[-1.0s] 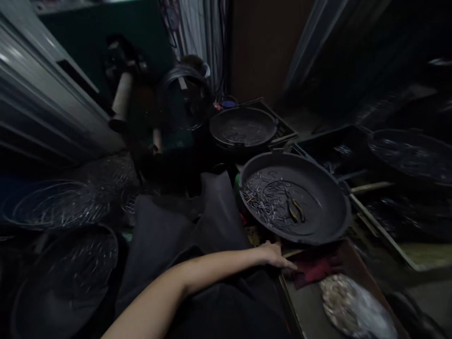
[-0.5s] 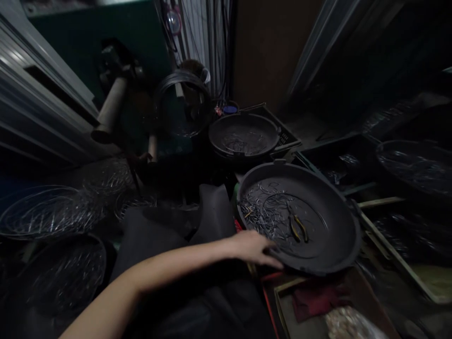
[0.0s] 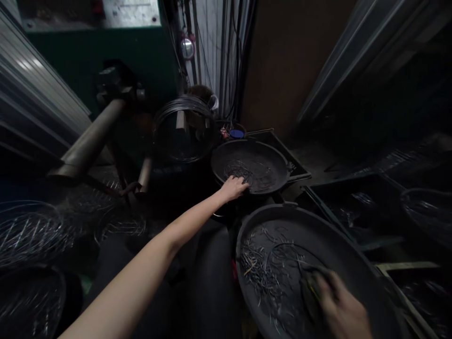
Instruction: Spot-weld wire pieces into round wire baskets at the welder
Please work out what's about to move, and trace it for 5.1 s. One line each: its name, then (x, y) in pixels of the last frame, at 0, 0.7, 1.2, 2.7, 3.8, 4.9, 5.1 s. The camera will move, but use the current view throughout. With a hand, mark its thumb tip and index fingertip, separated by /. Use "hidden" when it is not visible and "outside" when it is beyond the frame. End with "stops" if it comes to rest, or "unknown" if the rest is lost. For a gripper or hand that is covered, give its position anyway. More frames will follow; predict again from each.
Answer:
black pan with a few wire grids: (250, 167) (256, 161) (261, 156) (251, 165) stops
left hand: (243, 193)/(249, 185) (246, 181)/(252, 175) (249, 163)/(255, 154) (300, 304)/(307, 308) (231, 233)/(234, 229) stops

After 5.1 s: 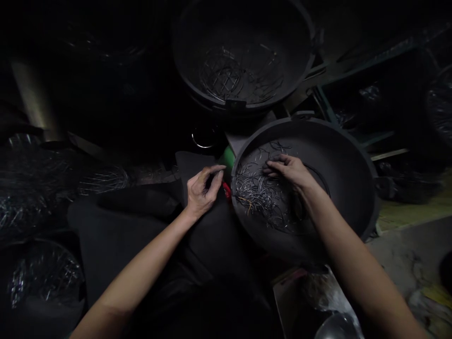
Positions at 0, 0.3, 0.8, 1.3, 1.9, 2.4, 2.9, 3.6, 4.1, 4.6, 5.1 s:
black pan with a few wire grids: (244, 51) (244, 51) (244, 51) (244, 51) (244, 51) (242, 46) (260, 31) (256, 34) (241, 50) stops
left hand: (221, 175)/(224, 170) (221, 175)/(225, 170) (221, 175)/(223, 169) (219, 176)/(223, 170) (217, 179)/(221, 174) (237, 115)/(240, 97) (251, 54)/(248, 53) (255, 21)/(245, 29) (244, 105)/(233, 97) (239, 159)/(237, 150) (237, 179)/(238, 173)
right hand: (264, 163)/(270, 162) (265, 165)/(273, 164) (257, 166)/(256, 163) (256, 164)/(259, 164) (265, 165)/(272, 166) (281, 124)/(282, 126) (263, 110)/(262, 109) (281, 147)/(282, 145) (296, 190)/(297, 188) (251, 206)/(247, 190) (249, 183)/(243, 174)

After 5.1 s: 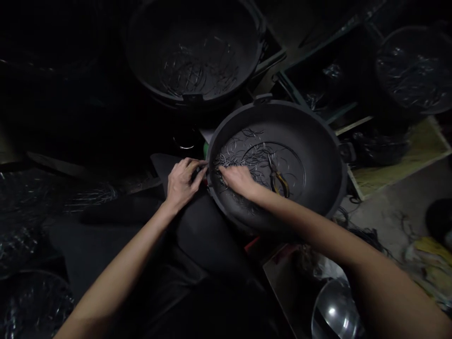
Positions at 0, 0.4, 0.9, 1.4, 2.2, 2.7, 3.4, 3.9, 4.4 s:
left hand: (206, 169)/(207, 164) (203, 169)/(204, 163) (204, 169)/(204, 163) (203, 169)/(205, 164) (172, 205)/(170, 195) (61, 245)/(49, 237) (29, 277)/(28, 274) (114, 257)/(102, 248) (159, 274)/(159, 261)
right hand: (226, 173)/(221, 166) (255, 150)/(254, 145) (266, 173)/(262, 170) (264, 165)/(266, 161) (316, 174)/(321, 169) (222, 236)/(221, 220) (189, 270)/(183, 251) (196, 269)/(193, 248) (187, 285)/(174, 276)

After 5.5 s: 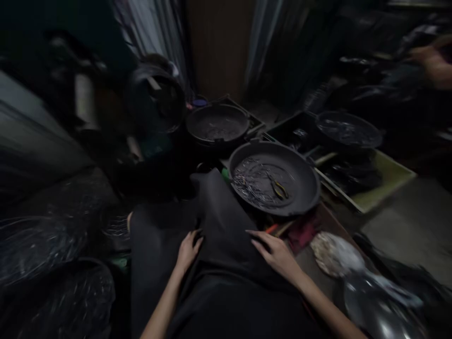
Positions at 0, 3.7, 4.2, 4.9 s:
round wire basket: hidden (177, 190) (196, 201) (193, 197)
left hand: (202, 238)/(203, 231) (97, 242)/(85, 239) (151, 245)/(129, 236) (159, 236)/(126, 218)
right hand: (254, 243)/(246, 234) (189, 175)/(196, 160) (215, 193)/(216, 190) (212, 195)/(214, 192)

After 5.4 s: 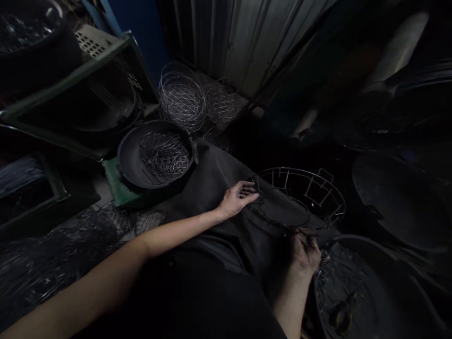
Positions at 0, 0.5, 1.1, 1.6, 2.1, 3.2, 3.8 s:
round wire basket: (298, 201) (298, 185) (276, 190) (278, 194) (279, 195) (293, 157) (290, 145)
left hand: (258, 194)/(254, 186) (280, 174)/(265, 170) (273, 191)/(257, 179) (274, 197)/(263, 179) (275, 195)/(260, 179) (286, 159)/(272, 154) (282, 146)/(269, 143)

